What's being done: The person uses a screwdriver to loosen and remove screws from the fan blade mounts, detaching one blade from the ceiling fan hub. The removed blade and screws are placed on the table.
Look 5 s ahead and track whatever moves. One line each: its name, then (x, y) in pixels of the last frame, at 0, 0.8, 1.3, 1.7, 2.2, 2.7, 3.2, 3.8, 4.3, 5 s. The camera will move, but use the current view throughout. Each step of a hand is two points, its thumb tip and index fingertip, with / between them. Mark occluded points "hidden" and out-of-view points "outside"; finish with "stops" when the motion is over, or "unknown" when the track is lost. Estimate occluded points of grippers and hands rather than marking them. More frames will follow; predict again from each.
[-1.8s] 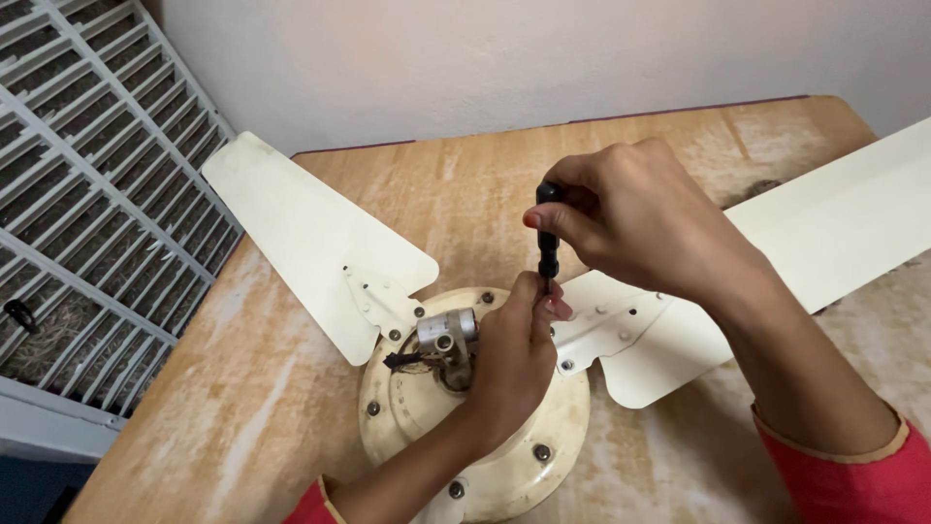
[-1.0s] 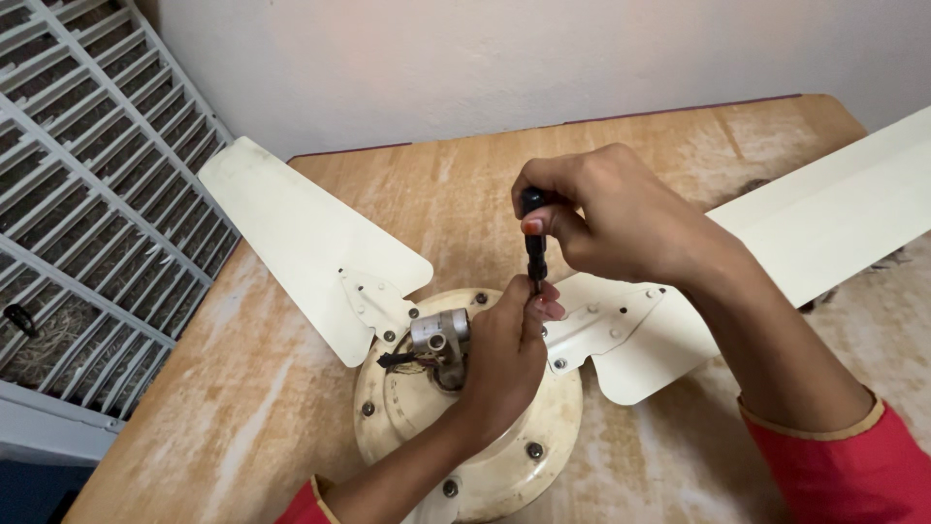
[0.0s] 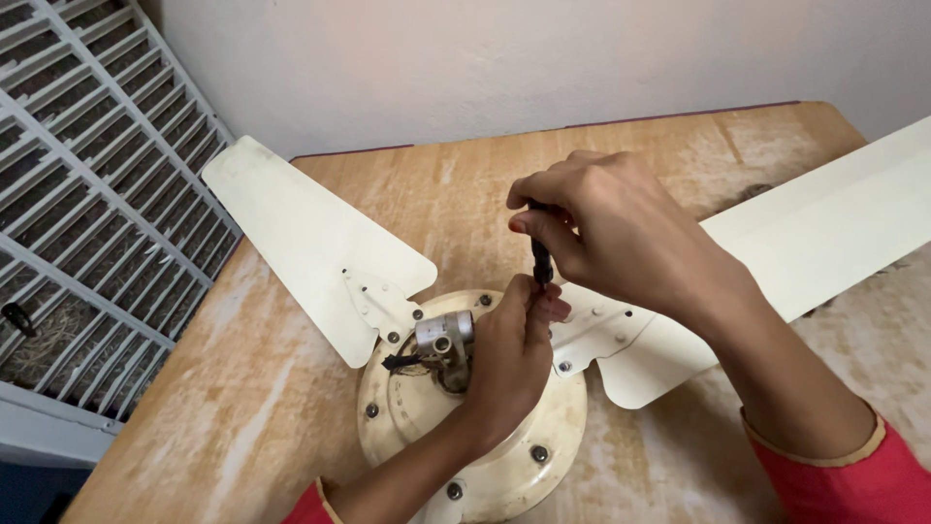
right hand: (527, 221)/(523, 202) (545, 225)/(523, 223) (513, 227)/(556, 214) (522, 212)/(542, 217) (554, 202)/(529, 196) (522, 224)/(565, 211) (534, 211)/(551, 203) (549, 219)/(536, 207) (544, 208)/(547, 188) (552, 212)/(570, 192)

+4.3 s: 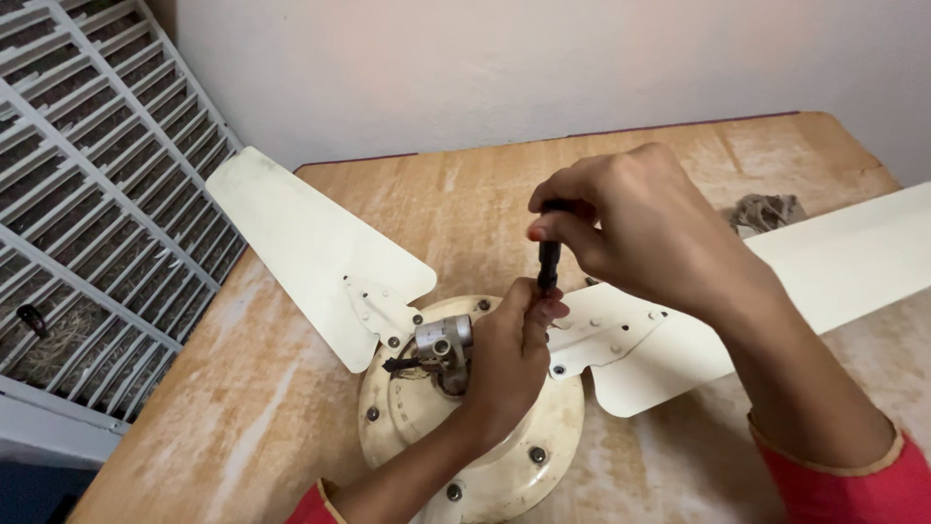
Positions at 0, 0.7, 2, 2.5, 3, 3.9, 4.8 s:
right hand: (541, 220)/(544, 201) (549, 224)/(566, 204) (540, 226)/(537, 196) (558, 206)/(537, 193) (544, 213)/(555, 197) (558, 210)/(553, 192) (559, 213)/(552, 191)

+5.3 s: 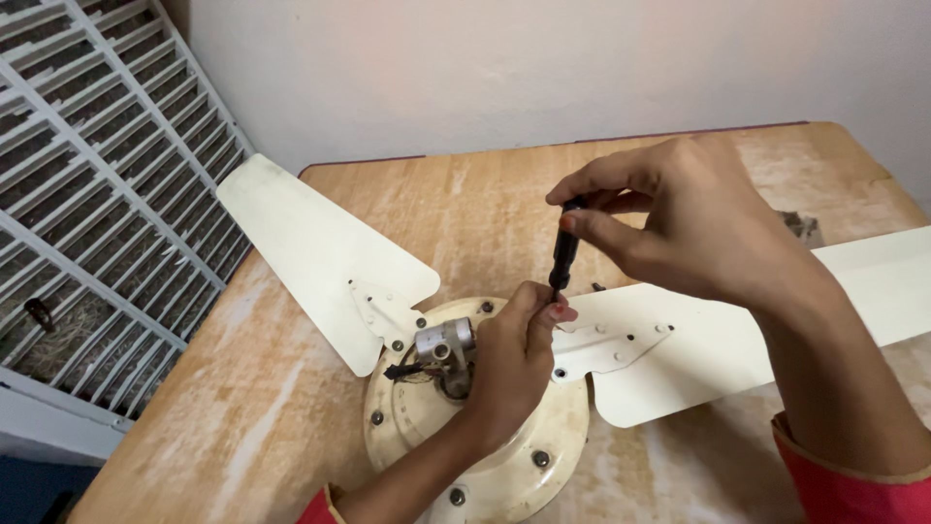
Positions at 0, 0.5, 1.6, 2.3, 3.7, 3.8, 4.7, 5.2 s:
right hand: (572, 217)/(562, 191) (568, 225)/(556, 197) (549, 227)/(575, 195) (559, 215)/(551, 191) (551, 223)/(574, 195) (556, 213)/(567, 194) stops

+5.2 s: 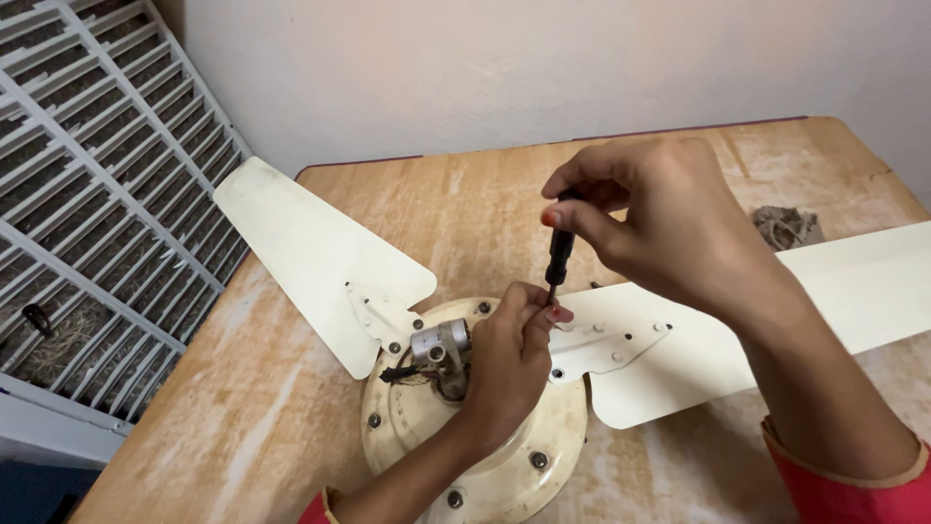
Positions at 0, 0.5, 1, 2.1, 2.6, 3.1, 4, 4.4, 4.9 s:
black-handled screwdriver: (559, 256) (556, 256) (554, 255) (554, 255) (557, 254) (553, 251) (556, 252) (553, 250) (541, 246)
cream fan blade: (807, 303) (807, 303) (807, 303) (807, 303) (807, 303) (807, 303) (798, 317) (802, 310) (808, 324)
right hand: (559, 213)/(561, 196) (548, 217)/(543, 192) (557, 217)/(550, 184) (552, 216)/(554, 188) (549, 219)/(545, 184) (553, 242)/(561, 175) (681, 460)/(593, 295) (688, 459)/(583, 287) (680, 439)/(573, 305)

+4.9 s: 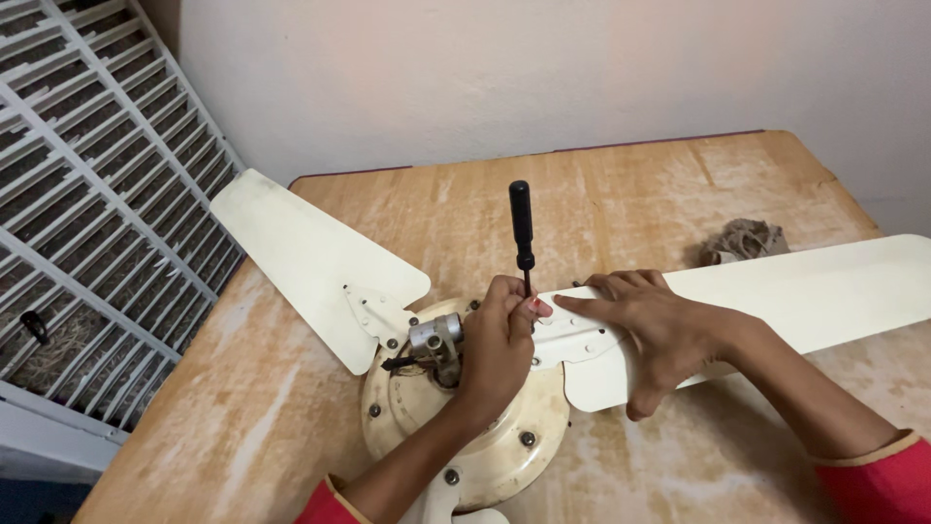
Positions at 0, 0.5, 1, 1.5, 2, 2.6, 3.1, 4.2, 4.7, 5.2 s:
black-handled screwdriver: (524, 243) (524, 238) (610, 196) (636, 194) (607, 196) (580, 197) (568, 201) (562, 188) (565, 194) (565, 195)
cream fan blade: (759, 306) (780, 350) (844, 385) (883, 382) (868, 378) (838, 371) (838, 371) (838, 371) (838, 371) (836, 380)
small dark screw: hidden hidden hidden (639, 278) (643, 271) (568, 276) stops
left hand: (532, 295)/(530, 298) (533, 293)/(532, 296) (612, 255)/(610, 253) (636, 245)/(637, 244) (629, 238)/(629, 239) (604, 239)/(602, 244) (596, 239)/(591, 244) (593, 230)/(587, 233) (596, 240)/(586, 240) (596, 240)/(587, 243)
right hand: (653, 416)/(554, 298) (647, 436)/(572, 300) (685, 413)/(658, 282) (690, 394)/(692, 279) (681, 393)/(699, 276) (655, 288)/(655, 267) (635, 295)/(639, 281) (603, 293)/(602, 279) (678, 394)/(659, 259) (695, 359)/(696, 271)

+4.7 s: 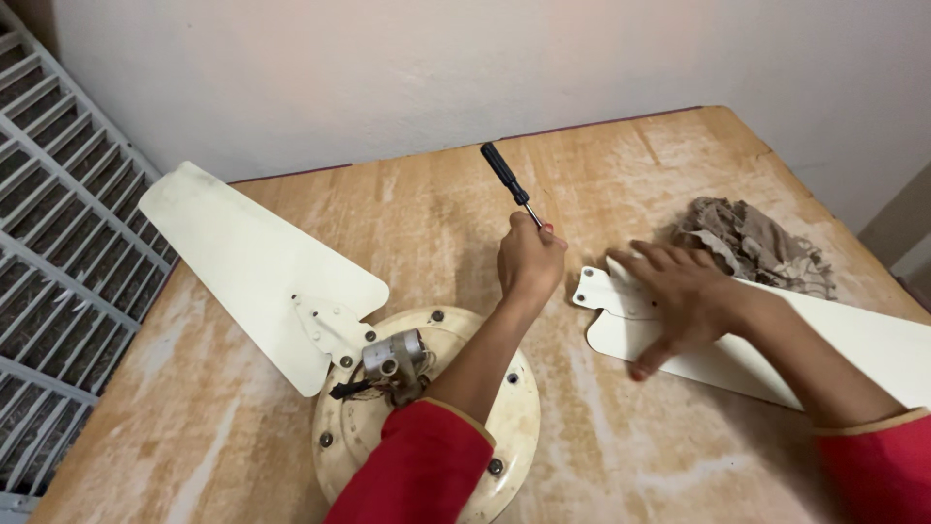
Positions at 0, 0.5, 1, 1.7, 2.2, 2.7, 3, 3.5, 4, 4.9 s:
black-handled screwdriver: (514, 186) (514, 188) (515, 185) (535, 169) (570, 162) (624, 136) (517, 219) (460, 291) (462, 306) (439, 241)
cream fan blade: (790, 349) (789, 355) (786, 333) (758, 323) (738, 312) stops
cream ceiling fan hub with blades: (426, 416) (426, 416) (426, 416) (426, 416) (426, 416) (426, 416) (426, 416) (423, 413) (426, 425) (420, 439)
left hand: (549, 232)/(539, 233) (548, 232)/(540, 236) (547, 226)/(543, 231) (560, 221)/(555, 225) (576, 219)/(585, 215) (570, 220)/(556, 177) (447, 299)/(441, 281) (394, 314)/(424, 321) (404, 340)/(421, 356) (362, 324)/(392, 338)
right hand: (641, 383)/(612, 247) (655, 346)/(649, 256) (634, 278)/(647, 236) (656, 199)/(672, 202) (581, 154)/(575, 161) (572, 129)/(605, 139) (489, 214)/(483, 197) (442, 315)/(439, 299) (447, 334)/(444, 314) (418, 251)/(410, 239)

